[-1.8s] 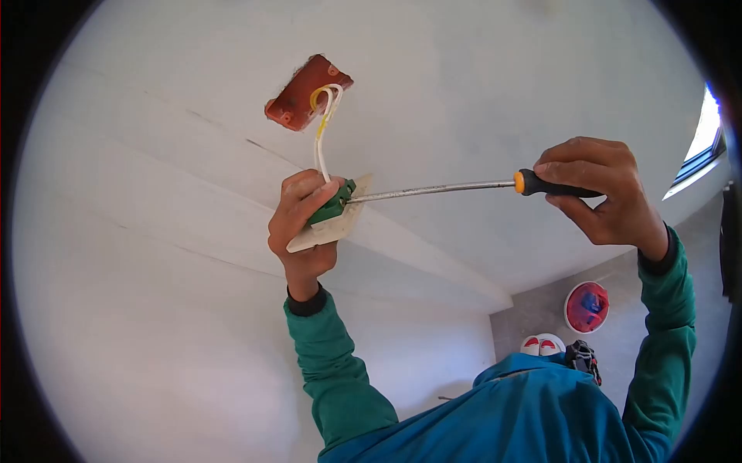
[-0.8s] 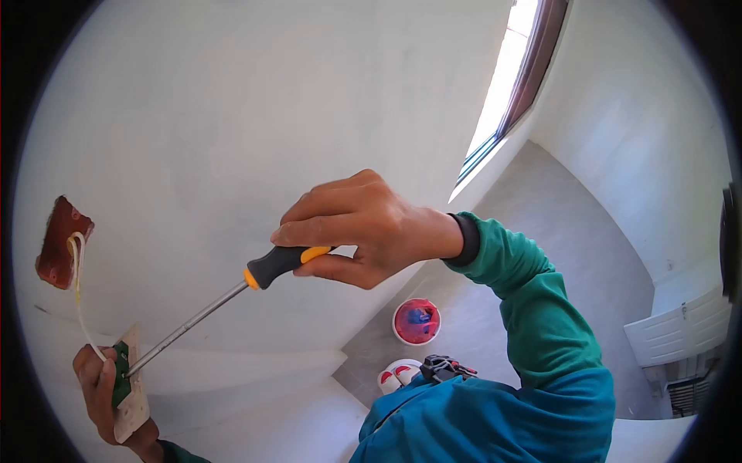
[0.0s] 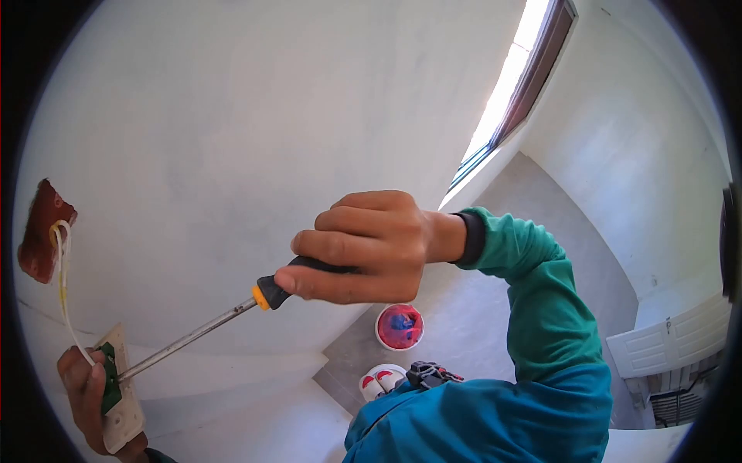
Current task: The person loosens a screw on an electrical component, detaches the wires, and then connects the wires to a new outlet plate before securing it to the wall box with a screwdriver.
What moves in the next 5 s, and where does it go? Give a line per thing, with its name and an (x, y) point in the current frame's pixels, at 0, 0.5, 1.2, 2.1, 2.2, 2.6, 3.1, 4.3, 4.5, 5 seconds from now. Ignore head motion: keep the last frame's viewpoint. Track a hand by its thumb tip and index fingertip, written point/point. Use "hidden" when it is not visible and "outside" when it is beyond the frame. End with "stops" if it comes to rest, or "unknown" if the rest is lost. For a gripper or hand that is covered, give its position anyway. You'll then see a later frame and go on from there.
black and yellow screwdriver: (241, 308) (252, 303) (253, 310) (272, 335) (275, 335) (254, 334) (270, 344) (245, 292) (246, 303) (258, 320)
white outlet plate with green back: (117, 388) (116, 392) (119, 396) (104, 396) (112, 408) (115, 413) (113, 413) (112, 417) (113, 420) (109, 432)
white and yellow wires: (64, 284) (58, 281) (65, 282) (59, 283) (59, 291) (61, 291) (59, 298) (52, 306) (54, 310) (49, 318)
left hand: (124, 418)/(89, 364) (106, 392)/(86, 368) (113, 389)/(109, 364) (108, 390)/(82, 351) (121, 403)/(85, 360) (125, 411)/(92, 370) (125, 416)/(89, 368) (127, 402)/(99, 386) (124, 407)/(100, 392) (124, 411)/(89, 397)
right hand: (302, 284)/(281, 265) (323, 275)/(299, 266) (317, 273)/(300, 260) (345, 311)/(308, 297) (346, 310)/(311, 286) (316, 323)/(301, 306) (334, 304)/(324, 290) (333, 263)/(301, 261) (331, 268)/(289, 289) (353, 288)/(314, 283)

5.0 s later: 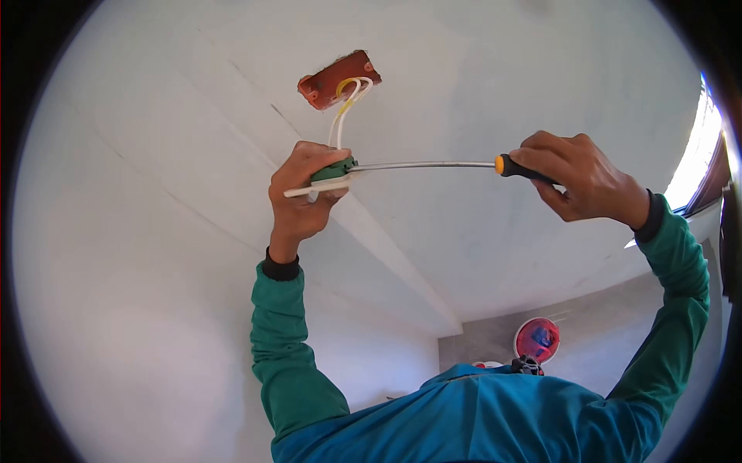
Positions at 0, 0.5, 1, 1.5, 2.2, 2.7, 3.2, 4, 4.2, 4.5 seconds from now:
black and yellow screwdriver: (473, 164) (483, 166) (492, 163) (491, 170) (495, 176) (485, 171) (484, 169) (479, 166) (475, 159) (473, 166)
left hand: (346, 180)/(342, 148) (351, 185)/(356, 154) (353, 182)/(359, 150) (359, 184)/(355, 152) (360, 184)/(359, 154) (357, 183)/(355, 151) (352, 180)/(353, 153) stops
right hand: (529, 178)/(510, 152) (536, 173)/(513, 169) (539, 171)/(522, 162) (539, 181)/(517, 168) (542, 186)/(531, 170) (536, 183)/(520, 158) (528, 186)/(514, 163) (521, 187)/(507, 160) (519, 175)/(503, 151) (517, 182)/(498, 158)

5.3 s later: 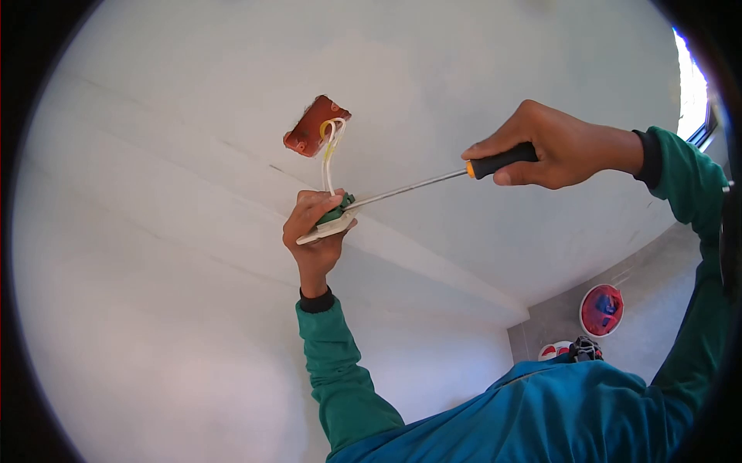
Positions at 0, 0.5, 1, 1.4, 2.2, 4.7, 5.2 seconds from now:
black and yellow screwdriver: (452, 175) (441, 168) (547, 139) (656, 300) (593, 338) hidden hidden
white outlet plate with green back: (332, 220) (329, 217) (370, 212) (379, 177) stops
white and yellow wires: (329, 148) (324, 149) (332, 140) (337, 135) (349, 126) stops
left hand: (357, 217)/(342, 196) (348, 213)/(334, 189) (369, 217)/(375, 194) (384, 229)/(341, 234) (457, 276)/(457, 274) unknown
right hand: (503, 175)/(477, 158) (491, 169)/(467, 148) (588, 161)/(577, 136) (670, 309)/(672, 293) (586, 358)/(588, 348) unknown

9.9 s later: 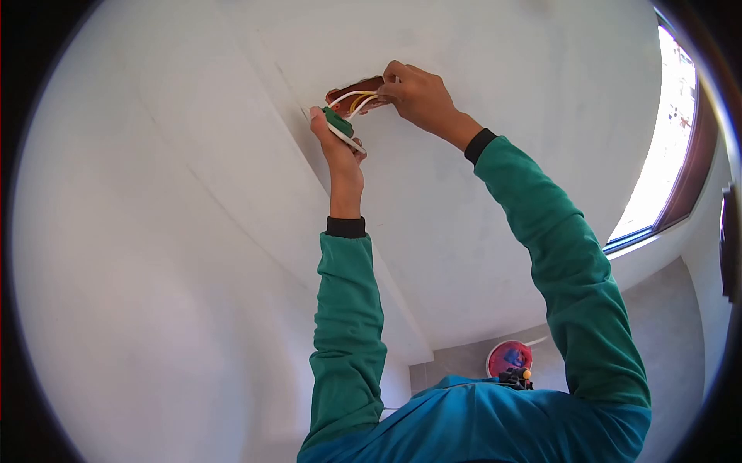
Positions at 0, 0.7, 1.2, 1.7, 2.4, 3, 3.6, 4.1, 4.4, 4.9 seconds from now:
white outlet plate with green back: (340, 127) (353, 136) (349, 107) (362, 121) (386, 173) (393, 150) (393, 150) (386, 134) (386, 126) (407, 129)
white and yellow wires: (366, 98) (370, 106) (379, 106) (390, 113) (387, 104) (384, 107) (392, 104) (391, 101) (388, 94) (393, 103)
left hand: (310, 110)/(344, 116) (336, 122)/(354, 127) (364, 99)/(352, 102) (348, 108)/(361, 109) (373, 108)/(361, 108) (358, 100)/(343, 72) (360, 86)/(359, 50) (352, 87)/(355, 50) (354, 86)/(357, 50) (361, 95)/(345, 69)
right hand: (385, 94)/(382, 91) (387, 122)/(387, 108) (384, 73)/(365, 51) (387, 110)/(353, 97) (395, 164)/(379, 165) (377, 119)/(393, 127) (392, 131)/(410, 117) (392, 137)/(395, 127) (403, 119)/(396, 116) (422, 122)/(411, 125)

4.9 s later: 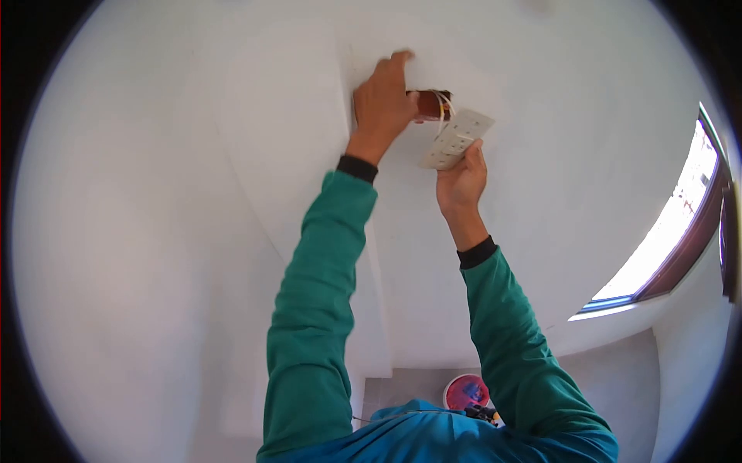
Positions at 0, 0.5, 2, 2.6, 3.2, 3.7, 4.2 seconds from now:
white outlet plate with green back: (457, 140) (415, 132) (449, 143) (459, 126) (477, 160) (457, 160) (436, 157)
white and yellow wires: (444, 108) hidden (420, 121) (434, 119) (446, 118) (443, 114) (440, 112)
left hand: (418, 88)/(413, 54) (406, 148)/(409, 152) (437, 142)/(422, 143) (423, 110)/(409, 66) (426, 110)/(412, 71) (420, 105)/(413, 71) (413, 103)/(405, 86)
right hand: (474, 138)/(462, 137) (447, 136)/(431, 137) (484, 137)/(436, 113) (487, 108)/(436, 98) (487, 143)/(464, 138) (484, 146)/(457, 134) (464, 155)/(443, 138)

